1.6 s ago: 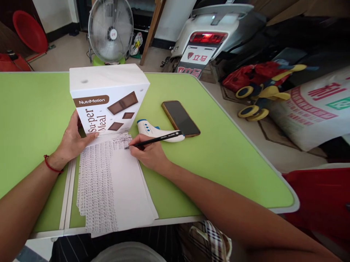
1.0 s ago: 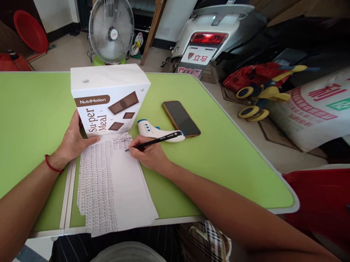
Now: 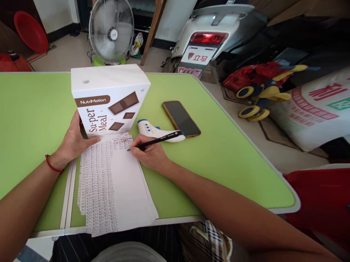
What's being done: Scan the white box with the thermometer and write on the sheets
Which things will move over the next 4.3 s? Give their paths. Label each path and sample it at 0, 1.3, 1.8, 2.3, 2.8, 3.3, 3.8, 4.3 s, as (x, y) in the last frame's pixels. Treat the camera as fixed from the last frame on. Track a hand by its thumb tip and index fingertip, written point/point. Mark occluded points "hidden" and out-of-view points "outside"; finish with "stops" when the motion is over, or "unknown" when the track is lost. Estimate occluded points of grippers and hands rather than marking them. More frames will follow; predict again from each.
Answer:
white and blue infrared thermometer: (155, 132) (155, 132) (151, 131) (150, 134) (137, 144) stops
black pen: (155, 140) (121, 159) (118, 163) stops
left hand: (101, 138)/(89, 111) (101, 134)/(89, 112) (98, 129)/(86, 107) (95, 127)/(89, 112) (99, 130)/(90, 113) (99, 132)/(90, 114) stops
right hand: (133, 150)/(134, 151) (142, 152)/(139, 157) (158, 139)/(153, 127) (138, 146)/(141, 144) (128, 155)/(130, 153) (124, 154)/(128, 155) (124, 155)/(128, 154) (127, 153)/(129, 151)

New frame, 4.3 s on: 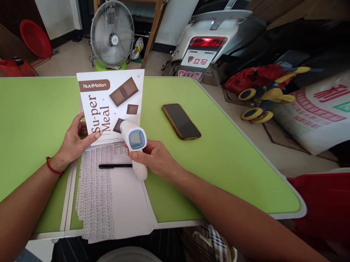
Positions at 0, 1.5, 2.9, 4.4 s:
white Super Meal box: (110, 108) (63, 101) stops
white and blue infrared thermometer: (136, 146) (159, 132) stops
black pen: (119, 166) (126, 135) (170, 145) (159, 147)
left hand: (101, 135)/(91, 115) (100, 138)/(100, 135) (117, 183)/(120, 149) (117, 178)/(120, 149)
right hand: (126, 156)/(129, 154) (138, 152)/(141, 154) (140, 148)/(145, 151) (136, 151)/(139, 155)

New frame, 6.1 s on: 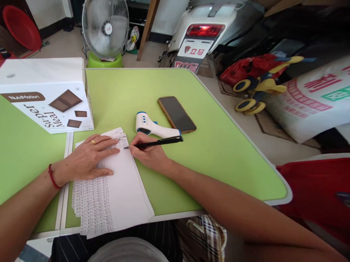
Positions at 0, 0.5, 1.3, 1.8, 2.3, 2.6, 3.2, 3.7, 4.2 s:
black pen: (154, 143) (155, 142) (156, 140) (156, 141) (154, 142) (155, 141) (155, 134) (150, 127) (149, 128)
right hand: (131, 147)/(134, 150) (131, 146)/(135, 150) (134, 145)/(137, 148) (132, 146)/(136, 149) (131, 146)/(135, 149) (131, 146)/(136, 149) (130, 144)/(133, 142) (134, 137)/(134, 139) (129, 141)/(135, 143)

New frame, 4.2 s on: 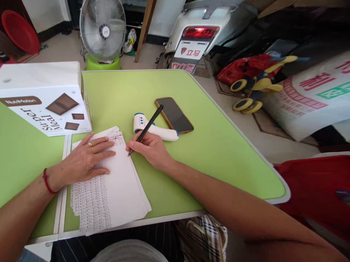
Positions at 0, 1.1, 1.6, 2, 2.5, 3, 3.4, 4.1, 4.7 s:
white Super Meal box: (45, 100) (45, 100) (45, 100) (46, 96) (56, 93) (90, 116) (92, 117) (92, 117) (83, 110)
white and blue infrared thermometer: (151, 129) (151, 129) (151, 129) (146, 127) (149, 116) (128, 160) (116, 163) (117, 163) (131, 151)
black pen: (146, 130) (122, 124) (125, 141) (146, 137) stops
left hand: (110, 171)/(114, 155) (112, 168)/(110, 153) (100, 136)/(87, 113) (65, 116)/(24, 87) (64, 119)/(50, 104) (84, 136)/(82, 121) (90, 138)/(84, 128) (90, 138)/(85, 132) (81, 133)/(76, 122)
right hand: (126, 143)/(132, 145) (127, 143)/(133, 150) (125, 151)/(127, 146) (147, 135)/(145, 122) (144, 130)/(149, 115) (124, 177)/(126, 172) (113, 184)/(115, 173) (115, 182)/(122, 175) (126, 167)/(123, 153)

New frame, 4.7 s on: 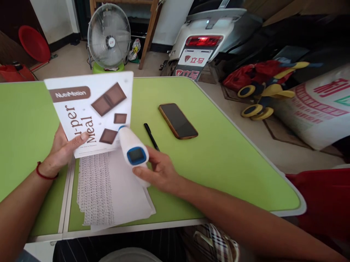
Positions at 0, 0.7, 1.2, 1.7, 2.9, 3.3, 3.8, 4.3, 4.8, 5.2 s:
white Super Meal box: (92, 114) (71, 107) (73, 108) (62, 105) stops
white and blue infrared thermometer: (136, 152) (152, 125) stops
black pen: (152, 139) (152, 139) (145, 139) (161, 126) (162, 141) (155, 143) stops
left hand: (88, 135)/(84, 125) (71, 128)/(60, 117) (65, 127)/(49, 110) unknown
right hand: (130, 168)/(128, 155) (151, 134)/(158, 122) (153, 144)/(159, 148) (152, 139)/(156, 141) (137, 145)/(136, 143) (133, 149)/(132, 149) (132, 149)/(132, 150) (133, 149)/(133, 150) stops

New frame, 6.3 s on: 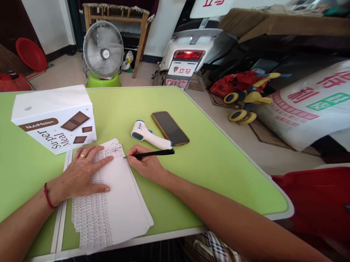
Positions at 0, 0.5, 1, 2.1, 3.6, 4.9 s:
white Super Meal box: (57, 120) (57, 120) hidden (96, 129) (95, 129) (73, 113)
white and blue infrared thermometer: (147, 136) (147, 136) (147, 136) (127, 162) (122, 163) (140, 140)
black pen: (150, 154) (153, 166) (113, 169) (105, 167) stops
right hand: (130, 158)/(131, 160) (132, 155)/(129, 157) (124, 168)/(125, 162) (119, 178)/(123, 174) (115, 184)/(124, 179) (140, 145)/(142, 136)

